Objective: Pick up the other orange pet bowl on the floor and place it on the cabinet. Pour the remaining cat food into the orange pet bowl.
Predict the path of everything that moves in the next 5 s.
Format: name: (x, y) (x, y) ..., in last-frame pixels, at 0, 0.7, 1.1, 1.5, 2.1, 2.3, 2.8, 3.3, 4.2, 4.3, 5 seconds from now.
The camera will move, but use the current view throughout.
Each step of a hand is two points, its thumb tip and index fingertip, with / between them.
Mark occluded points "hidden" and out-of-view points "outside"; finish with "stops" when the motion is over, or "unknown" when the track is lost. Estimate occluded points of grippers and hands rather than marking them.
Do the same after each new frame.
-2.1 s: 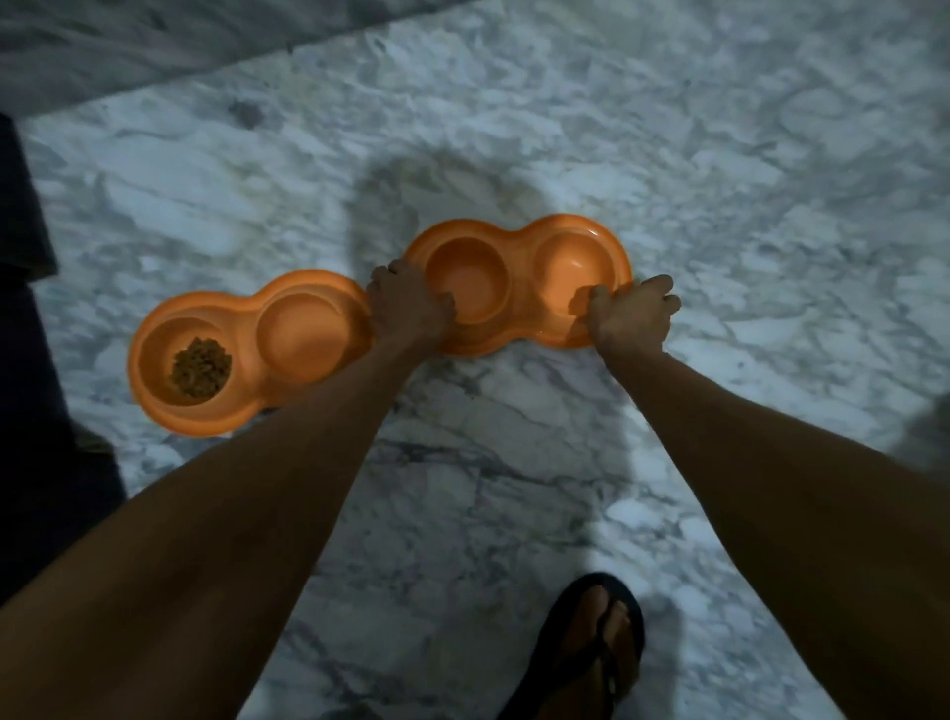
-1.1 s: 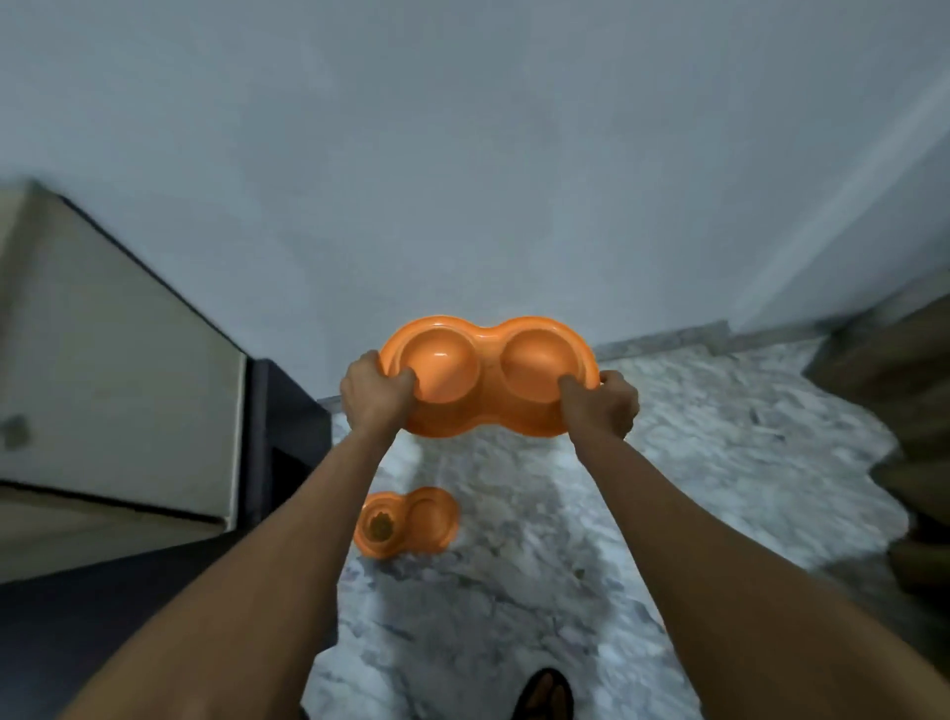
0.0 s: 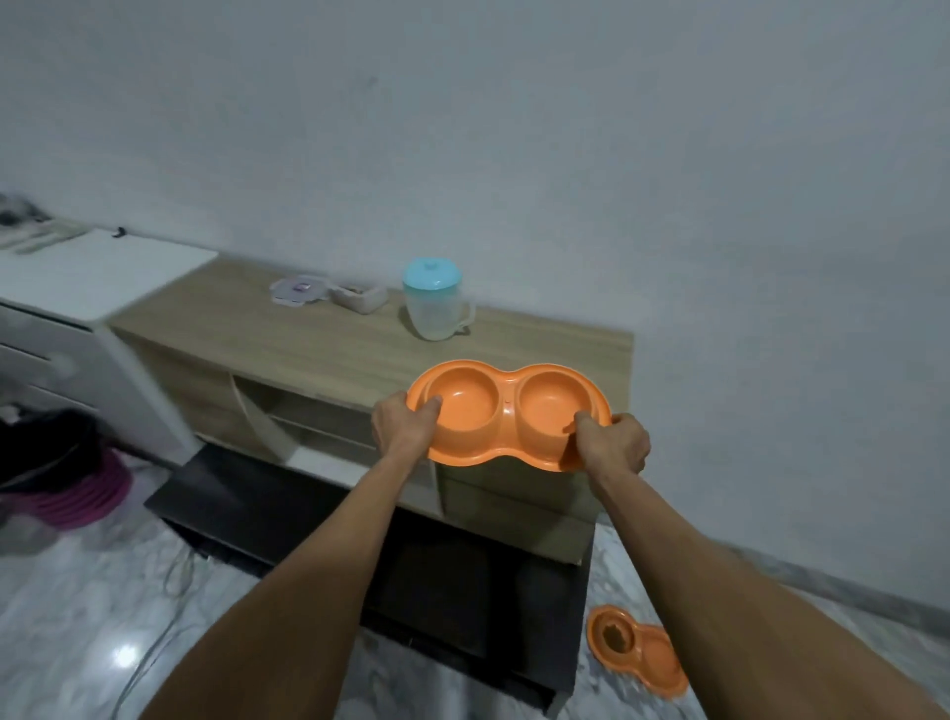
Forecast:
orange double pet bowl: (508, 414) (354, 350) (333, 338) (326, 339) stops
clear plastic food box: (358, 295) (358, 295) (358, 295) (358, 295) (358, 295) (358, 295) (355, 289) (318, 277) (286, 286) (285, 288) (343, 278)
left hand: (437, 395)/(425, 407) (297, 332)/(293, 345) (284, 316)/(278, 325) (280, 316)/(278, 320) (282, 321)/(280, 318) (281, 336)/(282, 319) (287, 348)/(282, 318) stops
right hand: (582, 411)/(602, 422) (403, 348)/(423, 361) (372, 338)/(394, 352) (364, 340)/(383, 355) (358, 295)/(378, 305) (361, 280)/(381, 298) (355, 284)/(368, 292) (322, 281)/(327, 281) (287, 306)/(291, 295) (288, 309)/(290, 295) (357, 278)/(361, 282)

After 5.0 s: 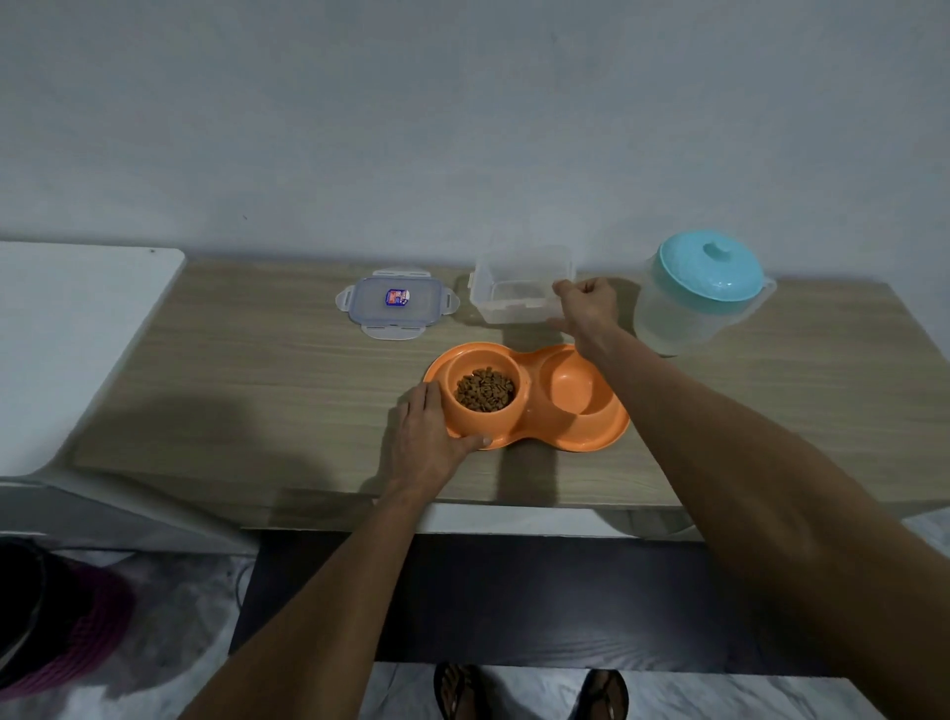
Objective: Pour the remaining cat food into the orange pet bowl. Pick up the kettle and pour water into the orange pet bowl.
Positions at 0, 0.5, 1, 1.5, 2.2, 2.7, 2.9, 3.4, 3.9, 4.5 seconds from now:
clear plastic food box: (522, 285) (509, 298) stops
plastic pitcher with blue lid: (696, 291) (696, 291) (696, 291) (696, 291) (685, 307) (673, 341) stops
left hand: (490, 438)/(438, 381) (490, 437)/(436, 380) (559, 432)/(497, 354) (593, 430)/(534, 358) stops
right hand: (556, 283)/(572, 292) (547, 300)/(558, 306) (656, 336)/(644, 346) (787, 270)/(752, 288) (745, 267)/(771, 283) (721, 284)/(741, 312) (714, 287)/(734, 315) (716, 286)/(734, 315) (714, 277)/(728, 310) (715, 272)/(727, 307)

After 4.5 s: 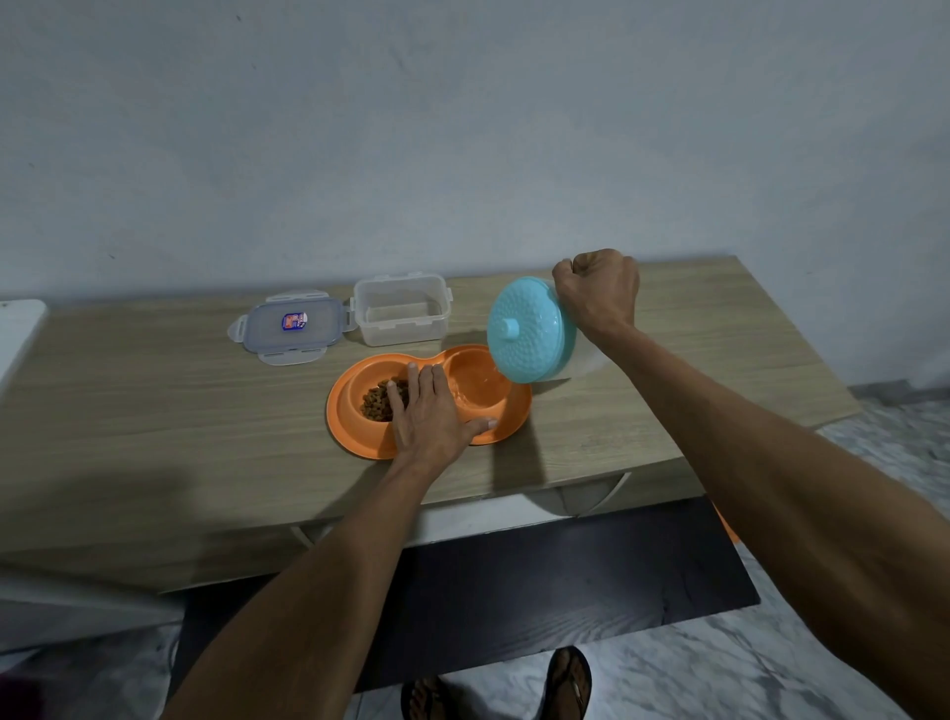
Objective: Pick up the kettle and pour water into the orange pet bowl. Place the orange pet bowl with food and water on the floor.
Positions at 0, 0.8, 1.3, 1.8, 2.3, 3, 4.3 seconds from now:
orange double pet bowl: (429, 401) (429, 401) (429, 401) (429, 401) (429, 401) (429, 401) (569, 420)
plastic pitcher with blue lid: (545, 330) (545, 326) (550, 323) (558, 300) (542, 278) stops
left hand: (494, 418)/(433, 361) (493, 418)/(433, 363) (495, 418)/(433, 362) (495, 419)/(433, 363) (494, 418)/(433, 363) (486, 394)/(423, 349) (506, 411)/(477, 418)
right hand: (572, 263)/(584, 293) (573, 257)/(586, 288) (588, 269)/(602, 287) (600, 267)/(618, 272) (581, 263)/(596, 269) (618, 287)/(603, 302) (655, 410)/(666, 425)

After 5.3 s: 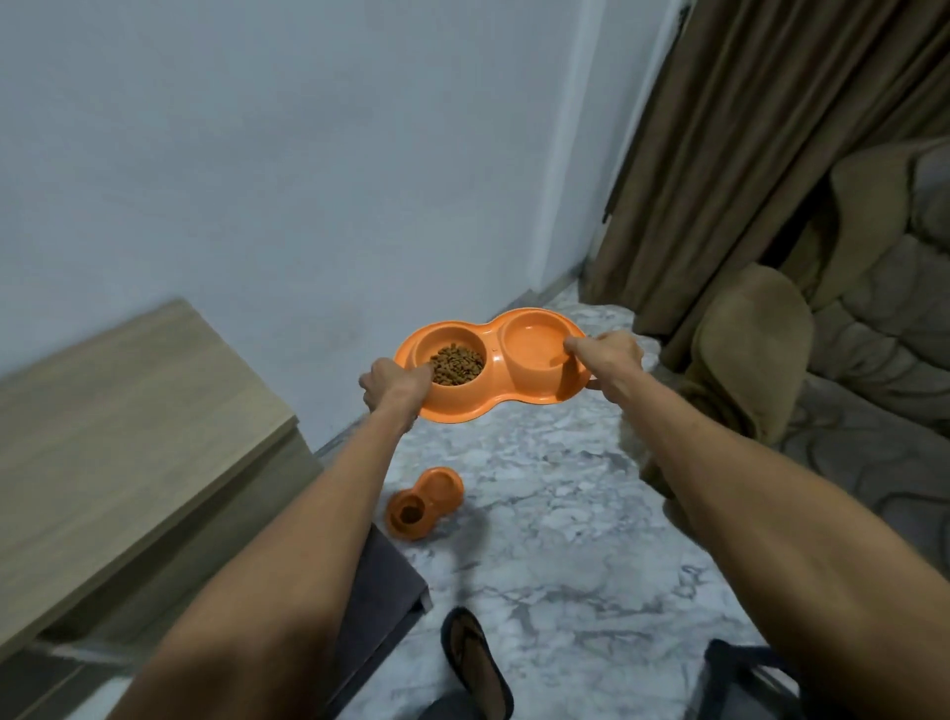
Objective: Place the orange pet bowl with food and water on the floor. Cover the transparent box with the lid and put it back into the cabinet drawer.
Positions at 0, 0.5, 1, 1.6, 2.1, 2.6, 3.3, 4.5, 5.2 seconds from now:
orange double pet bowl: (494, 364) (523, 320) (502, 389) (498, 444) (498, 445) (497, 446) (517, 373) hidden hidden
left hand: (428, 367)/(406, 378) (479, 329)/(468, 348) (475, 407)/(470, 422) (478, 463)/(472, 472) (479, 466)/(478, 468) (480, 462)/(469, 472) (441, 366)/(431, 382) outside outside
right hand: (561, 342)/(580, 351) (569, 303)/(582, 305) (529, 377)/(533, 373) (518, 432)/(522, 427) (517, 434)/(520, 431) (518, 433)/(522, 431) (488, 341)/(485, 346) (6, 524)/(13, 535) outside

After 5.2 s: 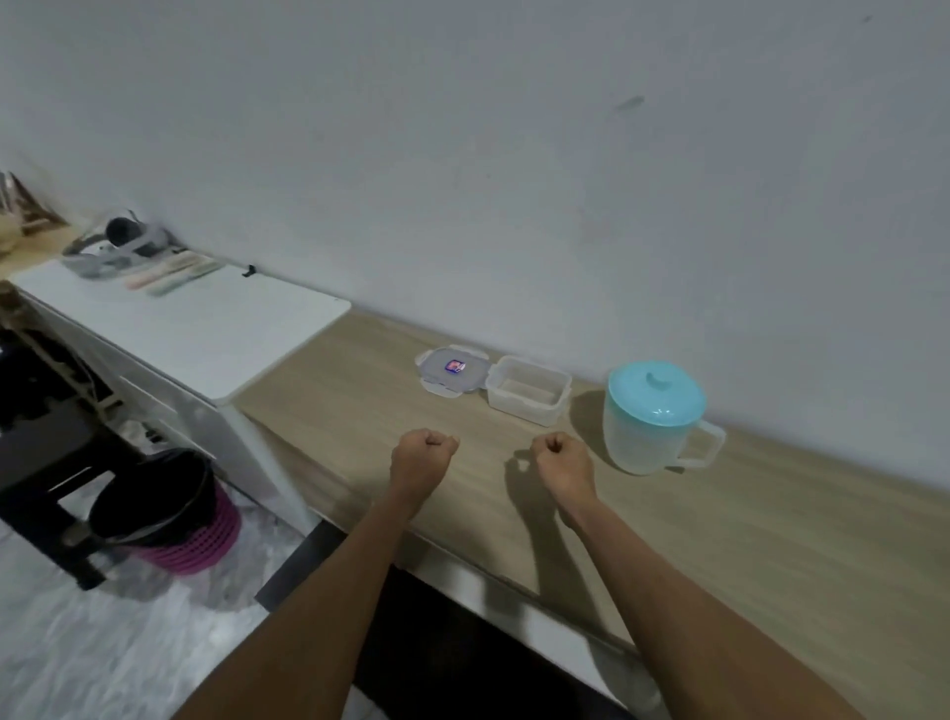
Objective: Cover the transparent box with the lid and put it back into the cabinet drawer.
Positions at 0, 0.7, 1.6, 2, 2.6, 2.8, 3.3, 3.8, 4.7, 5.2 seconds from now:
clear snap lid with label: (454, 370) (447, 362) (456, 340) (533, 362) (538, 384) (535, 381) stops
left hand: (460, 441)/(454, 459) (420, 364)/(415, 373) (425, 341)/(429, 339) (501, 366)/(501, 357) (509, 390)/(501, 382) (509, 387)/(497, 379) (500, 369)/(484, 365) (500, 370)/(485, 367) (498, 370)/(485, 367) (502, 373)/(494, 387)
right hand: (538, 444)/(528, 451) (442, 355)/(460, 357) (467, 328)/(482, 325) (543, 349)/(558, 342) (549, 372)/(563, 360) (548, 375)/(565, 357) (513, 412)/(542, 353) (519, 413)/(538, 354) (534, 385)/(557, 391) (526, 378)/(554, 397)

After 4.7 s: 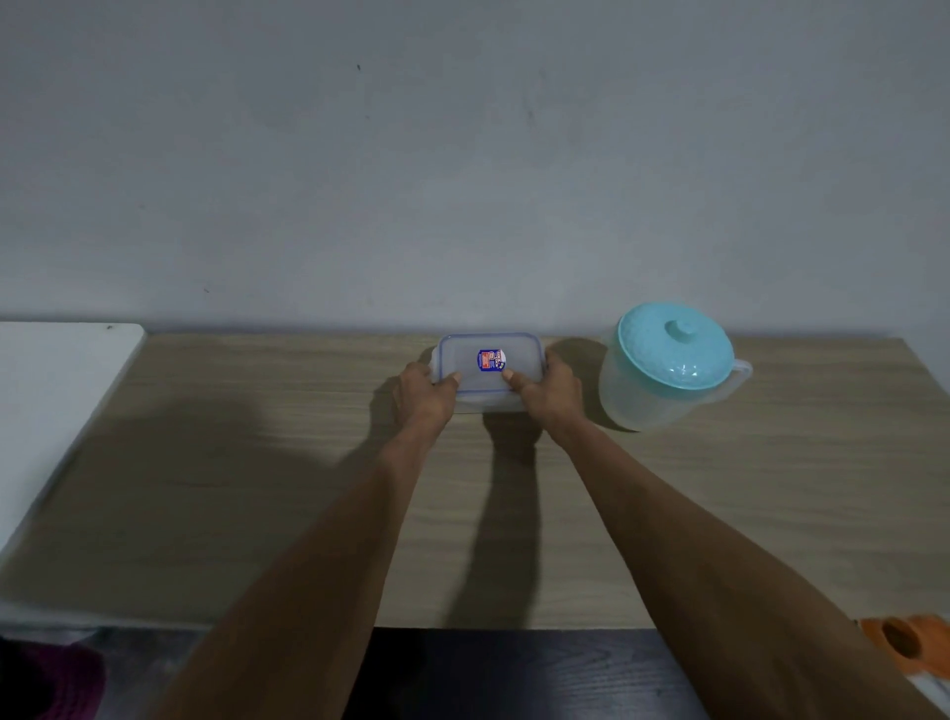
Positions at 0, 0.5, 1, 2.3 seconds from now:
clear plastic food box: (490, 379) (491, 381) (486, 446) (445, 635)
clear snap lid with label: (490, 362) (493, 364) (488, 420) (446, 606)
left hand: (455, 371)/(427, 369) (459, 372)/(456, 393) (437, 429)/(441, 437) (405, 634)/(412, 626)
right hand: (504, 371)/(527, 367) (500, 370)/(523, 373) (501, 429)/(524, 429) (462, 616)/(483, 595)

